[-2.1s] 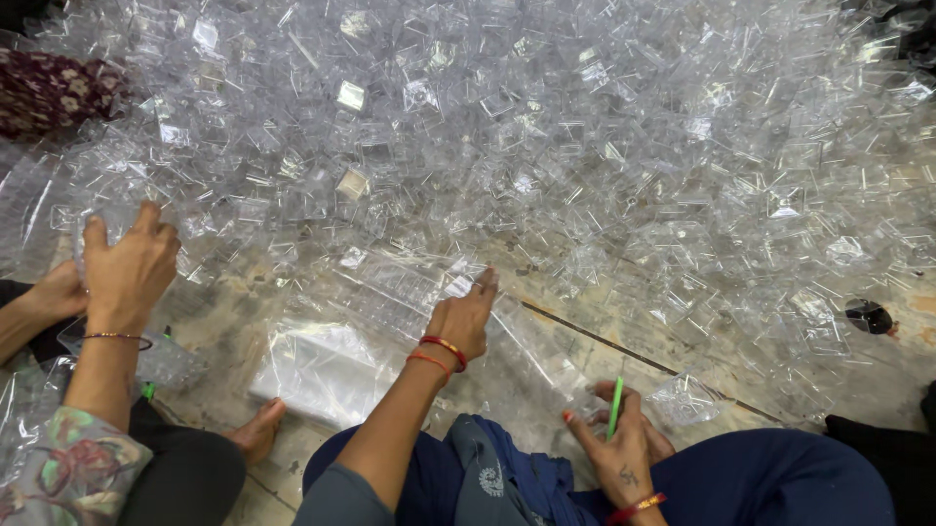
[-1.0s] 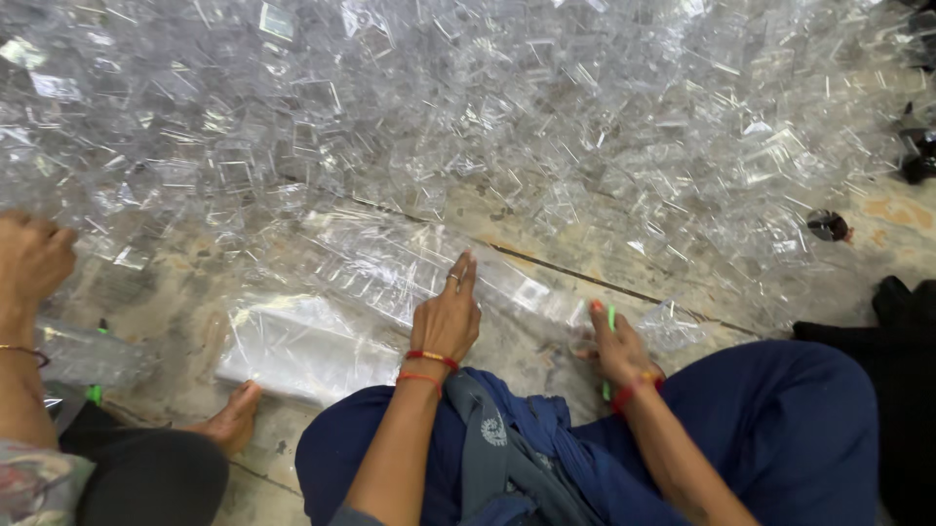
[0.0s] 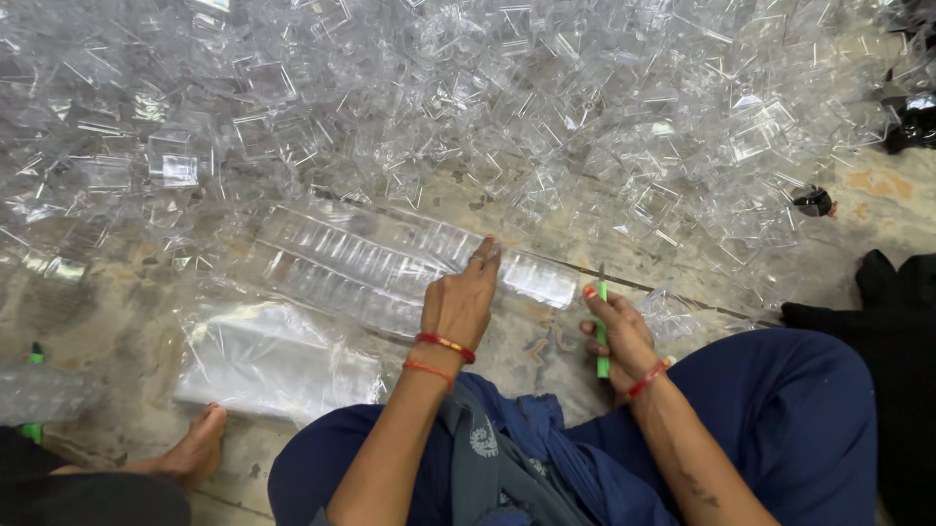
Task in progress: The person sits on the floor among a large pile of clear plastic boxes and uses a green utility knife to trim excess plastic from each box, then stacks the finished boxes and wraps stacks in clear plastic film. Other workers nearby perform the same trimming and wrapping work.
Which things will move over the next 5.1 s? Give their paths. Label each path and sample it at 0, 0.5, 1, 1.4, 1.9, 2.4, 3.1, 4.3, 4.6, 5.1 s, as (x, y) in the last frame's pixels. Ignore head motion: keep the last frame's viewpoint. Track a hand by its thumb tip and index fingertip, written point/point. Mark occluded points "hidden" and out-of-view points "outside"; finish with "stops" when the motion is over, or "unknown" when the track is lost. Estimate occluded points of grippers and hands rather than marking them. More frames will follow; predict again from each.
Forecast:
green utility knife: (603, 327) (612, 318) (598, 323) (598, 317) (587, 309) (586, 285) (588, 332) (538, 229) (547, 209) (676, 276)
clear plastic bag of stacked boxes: (395, 272) (417, 276) (423, 288) (435, 290) (433, 289) (443, 296) (464, 309) (486, 308) (515, 341) (538, 343)
left hand: (475, 290)/(495, 250) (499, 296)/(513, 249) (518, 309)/(525, 259) (540, 324)/(556, 266) (548, 316)/(553, 264) (594, 343)/(603, 298) (441, 359)/(381, 308) (479, 320)/(469, 252) (381, 284)/(393, 269) (436, 283)/(372, 289)
right hand: (586, 282)/(586, 282) (613, 265)/(608, 277) (609, 266)/(606, 272) (596, 260)/(595, 266) (572, 263)/(565, 267) (642, 306)/(589, 264) (592, 267)/(564, 280) (508, 231)/(526, 244) (534, 217)/(558, 199) (657, 298)/(666, 268)

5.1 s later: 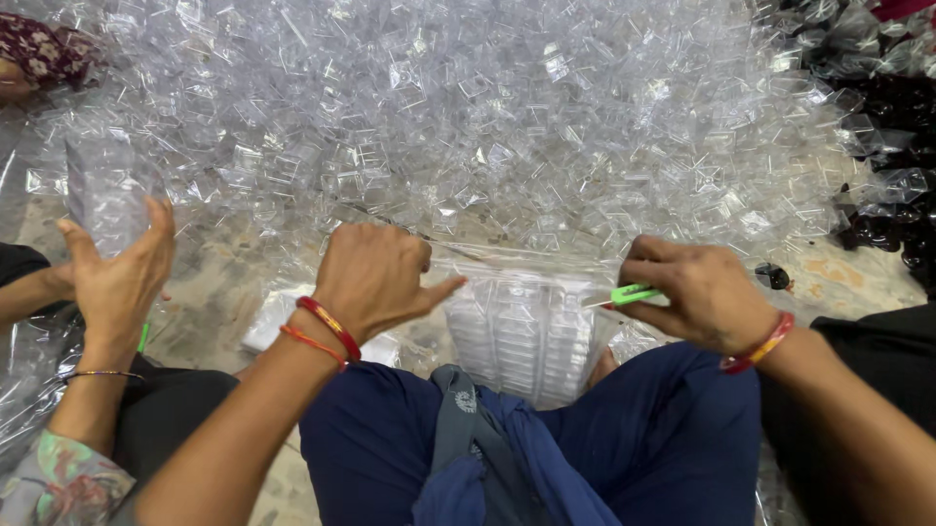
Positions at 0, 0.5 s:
green utility knife: (632, 294) (668, 252)
clear plastic bag of stacked boxes: (524, 330) (528, 304)
right hand: (617, 308)/(625, 289) (626, 272)/(649, 262)

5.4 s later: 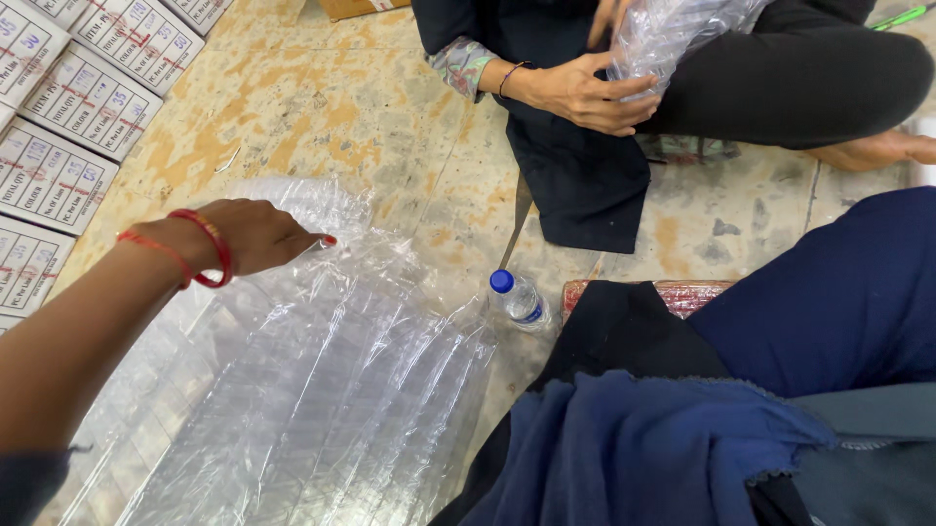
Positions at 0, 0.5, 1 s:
clear plastic bag of stacked boxes: (300, 394) (280, 398) (384, 345)
left hand: (328, 240)/(306, 251) (318, 244)/(296, 249) (399, 254)/(392, 212)

